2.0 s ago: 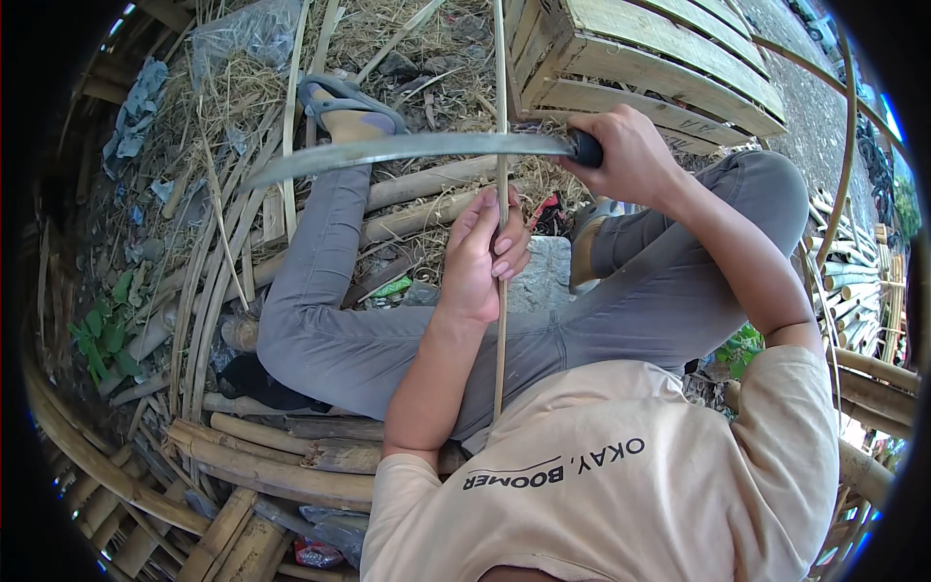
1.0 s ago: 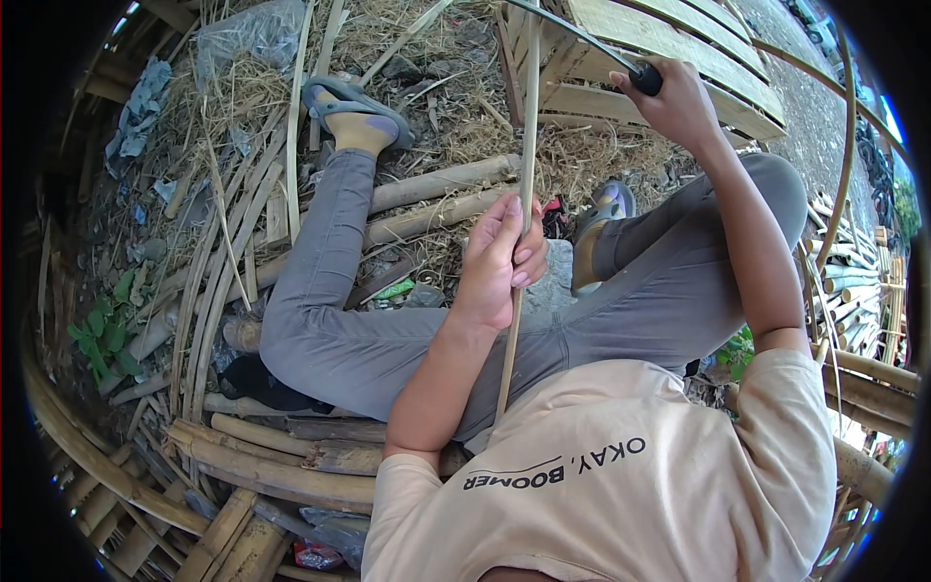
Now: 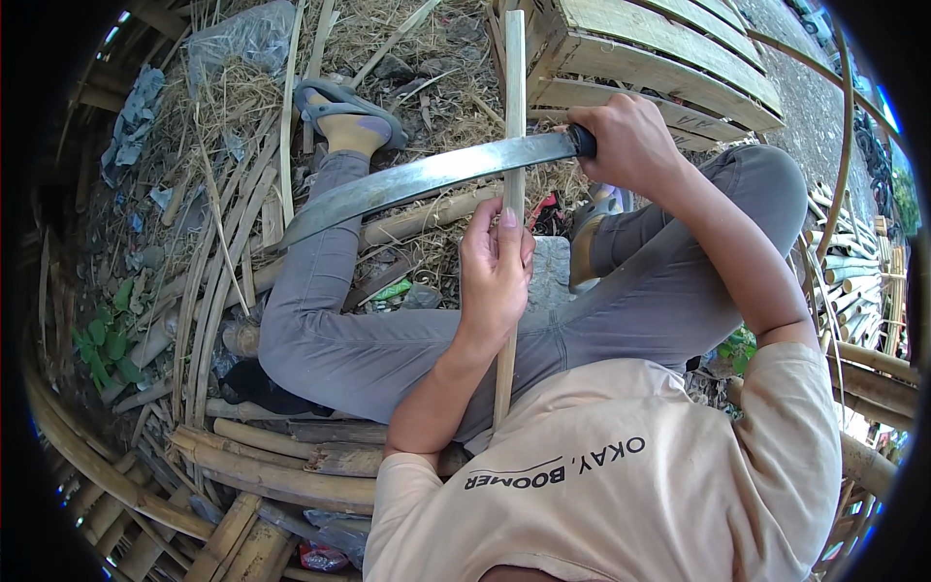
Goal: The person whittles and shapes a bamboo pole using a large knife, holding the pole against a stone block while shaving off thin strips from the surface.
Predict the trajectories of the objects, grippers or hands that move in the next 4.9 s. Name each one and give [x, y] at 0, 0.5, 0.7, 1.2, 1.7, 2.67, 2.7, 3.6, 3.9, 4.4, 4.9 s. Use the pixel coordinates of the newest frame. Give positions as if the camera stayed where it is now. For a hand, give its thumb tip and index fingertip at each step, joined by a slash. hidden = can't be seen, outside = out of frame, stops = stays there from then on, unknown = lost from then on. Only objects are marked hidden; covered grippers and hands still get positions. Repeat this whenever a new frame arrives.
large knife with black handle: [438, 172] [487, 26] [441, 134] [444, 169] [509, 13] [443, 172] [443, 172] [429, 166] [434, 182] [490, 30] [428, 170]
left hand: [512, 207]/[526, 213] [516, 207]/[526, 204] [524, 212]/[531, 204] [536, 225]/[535, 213] [536, 225]/[534, 214] [521, 220]/[535, 217] [521, 220]/[535, 217] [508, 211]/[519, 203] [515, 221]/[528, 213] [514, 212]/[530, 206] [509, 213]/[534, 211]
right hand: [591, 150]/[584, 133] [606, 88]/[628, 88] [577, 144]/[587, 131] [594, 153]/[588, 137] [625, 69]/[633, 61] [595, 168]/[593, 154] [596, 168]/[593, 154] [569, 168]/[579, 153] [591, 159]/[585, 142] [605, 91]/[624, 89] [563, 172]/[584, 159]

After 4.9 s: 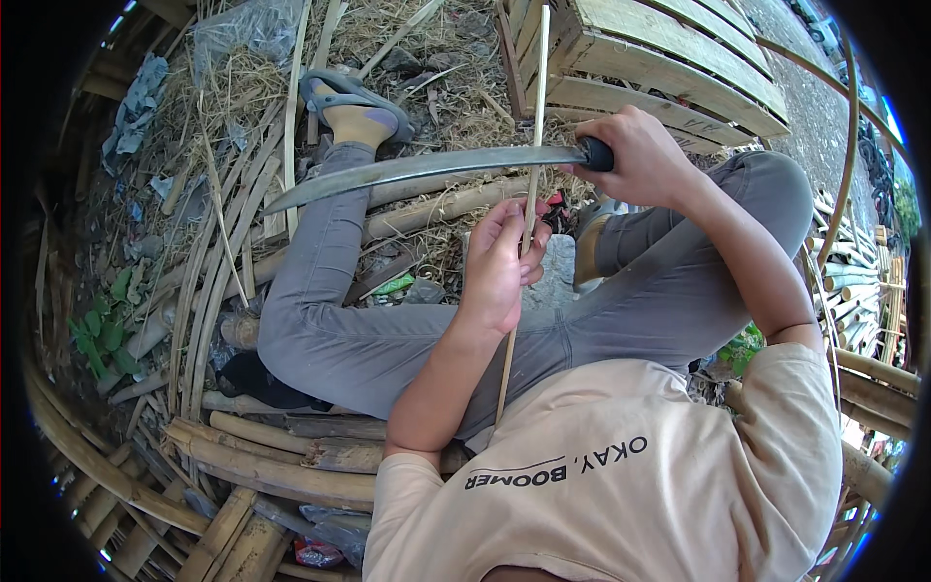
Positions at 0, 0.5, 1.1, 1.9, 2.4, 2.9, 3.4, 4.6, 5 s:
large knife with black handle: [438, 163] [437, 201] [509, 18] [438, 187] [484, 55] [432, 193] [447, 157] [443, 195] [448, 182]
right hand: [574, 169]/[595, 158] [586, 183]/[585, 167] [627, 84]/[642, 83] [602, 175]/[595, 155] [635, 106]/[637, 93] [592, 182]/[590, 162] [606, 149]/[602, 128] [595, 170]/[587, 148] [605, 156]/[592, 130]

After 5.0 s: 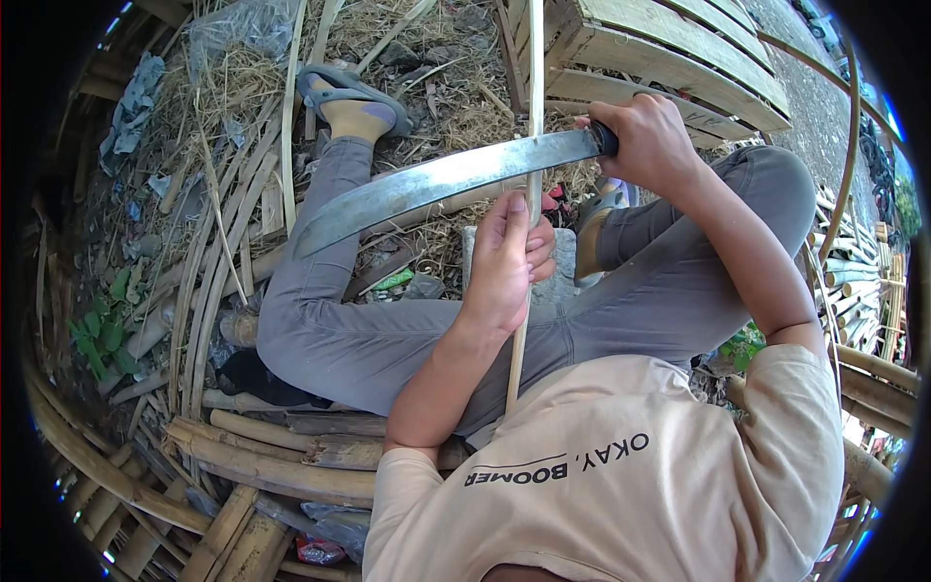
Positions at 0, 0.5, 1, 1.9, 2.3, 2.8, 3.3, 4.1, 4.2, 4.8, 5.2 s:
large knife with black handle: [447, 176] [525, 22] [434, 173] [438, 118] [434, 177] outside [441, 141] outside [495, 3] [440, 182] [493, 15]
left hand: [518, 196]/[551, 206] [524, 197]/[558, 208] [516, 198]/[536, 205] [518, 194]/[550, 202] [518, 200]/[555, 208] [509, 196]/[550, 208] [502, 188]/[544, 201] [525, 195]/[557, 213] [520, 194]/[552, 209] [524, 198]/[552, 214] [541, 202]/[567, 222]
right hand: [605, 149]/[592, 122] [636, 86]/[646, 83] [594, 168]/[590, 152] [593, 130]/[607, 116] [603, 158]/[599, 137] [635, 66]/[644, 56] [603, 140]/[607, 122] [635, 62]/[653, 66] [622, 87]/[640, 90] [602, 157]/[592, 137] [626, 76]/[640, 72]

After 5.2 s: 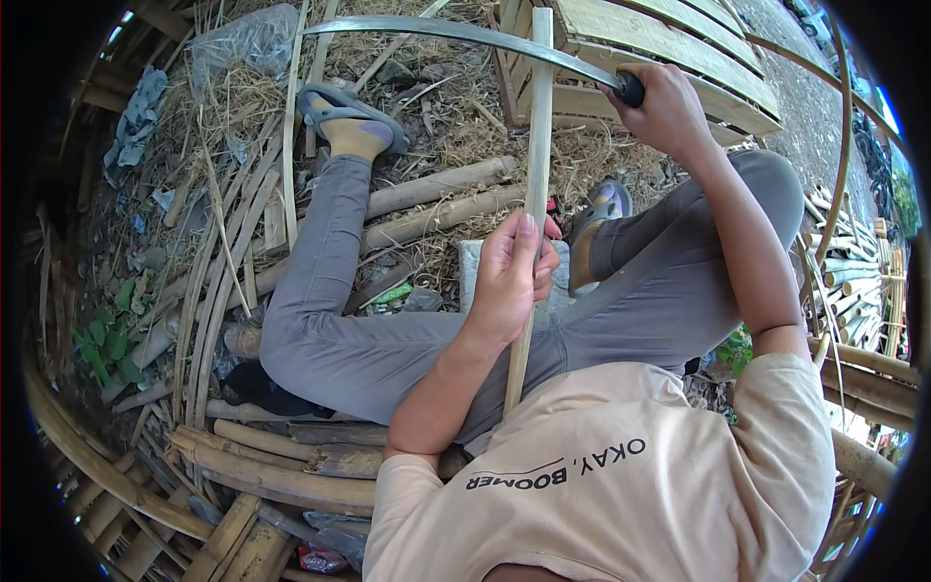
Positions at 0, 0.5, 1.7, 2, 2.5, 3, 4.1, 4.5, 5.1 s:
large knife with black handle: [480, 35] [484, 18] outside [485, 0] outside [477, 98] outside [460, 80] [461, 110]
flat pale bamboo strip: [535, 211] [540, 206] [553, 213] [559, 213] [553, 220] [549, 224] [535, 211] [543, 195] [547, 213]
left hand: [528, 216]/[554, 235] [534, 223]/[560, 239] [530, 216]/[565, 244] [534, 223]/[569, 257] [538, 226]/[567, 251] [555, 235]/[556, 241] [549, 230]/[536, 238] [549, 231]/[536, 238] [537, 222]/[550, 235]
right hand: [610, 88]/[623, 84] [629, 81]/[632, 70] [651, 61]/[677, 72] [625, 77]/[656, 71] [661, 64]/[686, 79] [612, 128]/[633, 116] [672, 59]/[692, 69] [608, 110]/[621, 95] [622, 141]/[614, 123]

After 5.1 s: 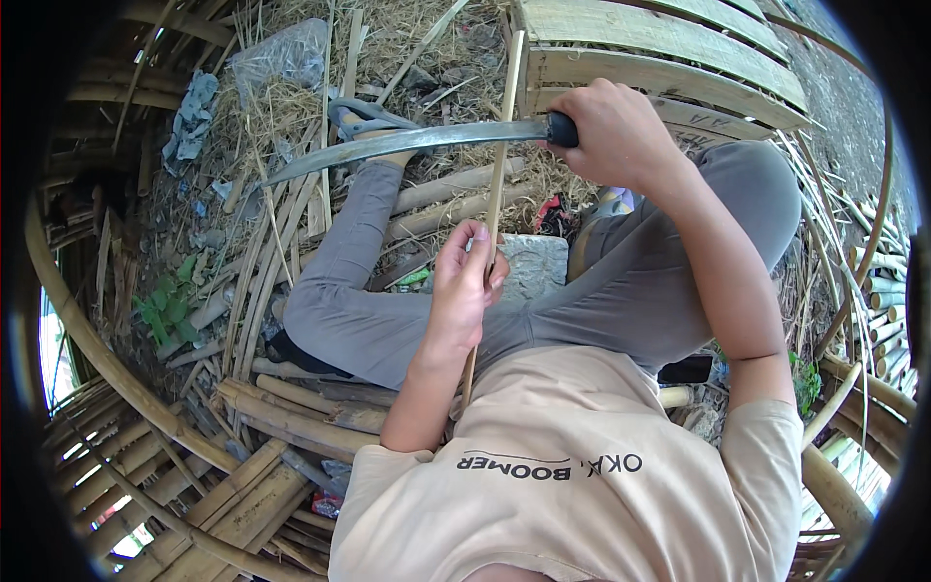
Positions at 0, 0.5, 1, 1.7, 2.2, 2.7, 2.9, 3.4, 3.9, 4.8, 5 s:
large knife with black handle: [415, 138] [450, 192] [403, 182] [397, 187] [391, 196] [444, 66] [421, 68] [394, 157] [404, 168] [438, 101] [457, 25]
flat pale bamboo strip: [493, 218] [503, 255] [471, 262] [458, 268] [453, 269] [461, 267] [457, 266] [443, 241] [421, 228] [461, 180] [471, 187]
left hand: [481, 227]/[498, 238] [497, 257]/[516, 259] [469, 255]/[488, 255] [456, 265]/[477, 264] [453, 275]/[473, 274] [458, 286]/[475, 282] [457, 271]/[474, 271] [438, 227]/[457, 228] [414, 227]/[438, 228] [442, 205]/[476, 219] [450, 215]/[481, 229]
right hand: [570, 145]/[565, 128] [558, 174]/[563, 157] [501, 168]/[524, 154] [493, 177]/[516, 162] [496, 183]/[503, 166] [528, 105]/[554, 97] [501, 126]/[538, 118] [488, 145]/[517, 122] [509, 128]/[540, 101] [571, 69]/[573, 64] [577, 39]/[592, 36]

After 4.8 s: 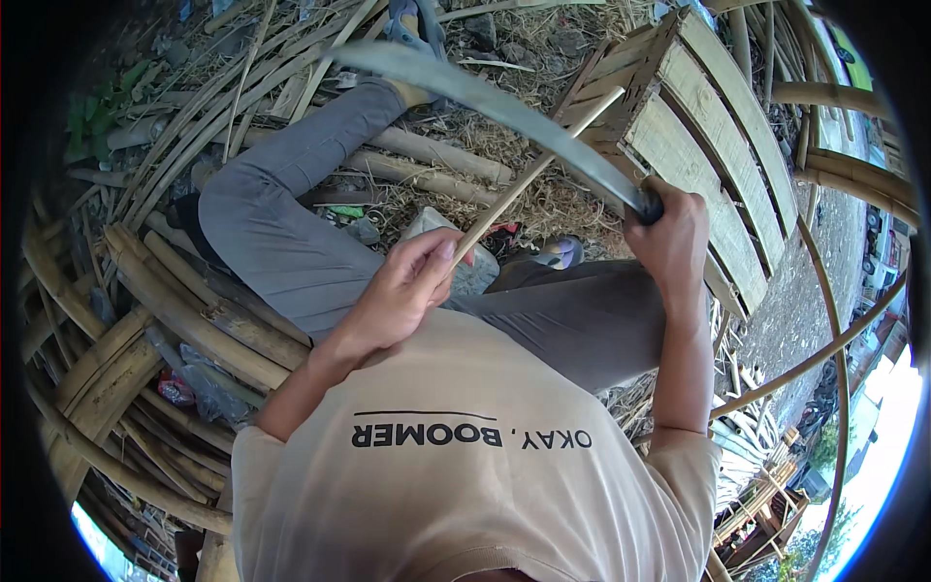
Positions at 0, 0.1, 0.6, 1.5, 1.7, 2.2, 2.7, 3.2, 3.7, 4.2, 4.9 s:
large knife with black handle: [509, 112] [593, 66] [463, 150] [496, 159] [499, 166] [492, 174] [446, 156] [429, 156] [423, 143] [445, 189] [473, 254]
flat pale bamboo strip: [483, 227] [485, 235] [496, 179] [504, 220] [500, 227] [491, 235] [463, 226] [445, 214] [439, 197] [460, 228] [503, 285]
left hand: [454, 242]/[471, 267] [453, 253]/[468, 274] [476, 186]/[497, 204] [500, 231]/[508, 243] [505, 239]/[507, 244] [489, 245]/[490, 258] [444, 253]/[450, 266] [443, 242]/[444, 253] [432, 235]/[429, 245] [443, 271]/[439, 277] [483, 310]/[478, 313]
right hand: [636, 200]/[640, 195] [663, 185]/[674, 192] [609, 207]/[617, 196] [624, 206]/[632, 198] [630, 212]/[633, 200] [621, 230]/[623, 216] [589, 238]/[596, 225] [553, 236]/[559, 222] [548, 225]/[560, 209] [548, 274]/[564, 263] [536, 339]/[548, 336]

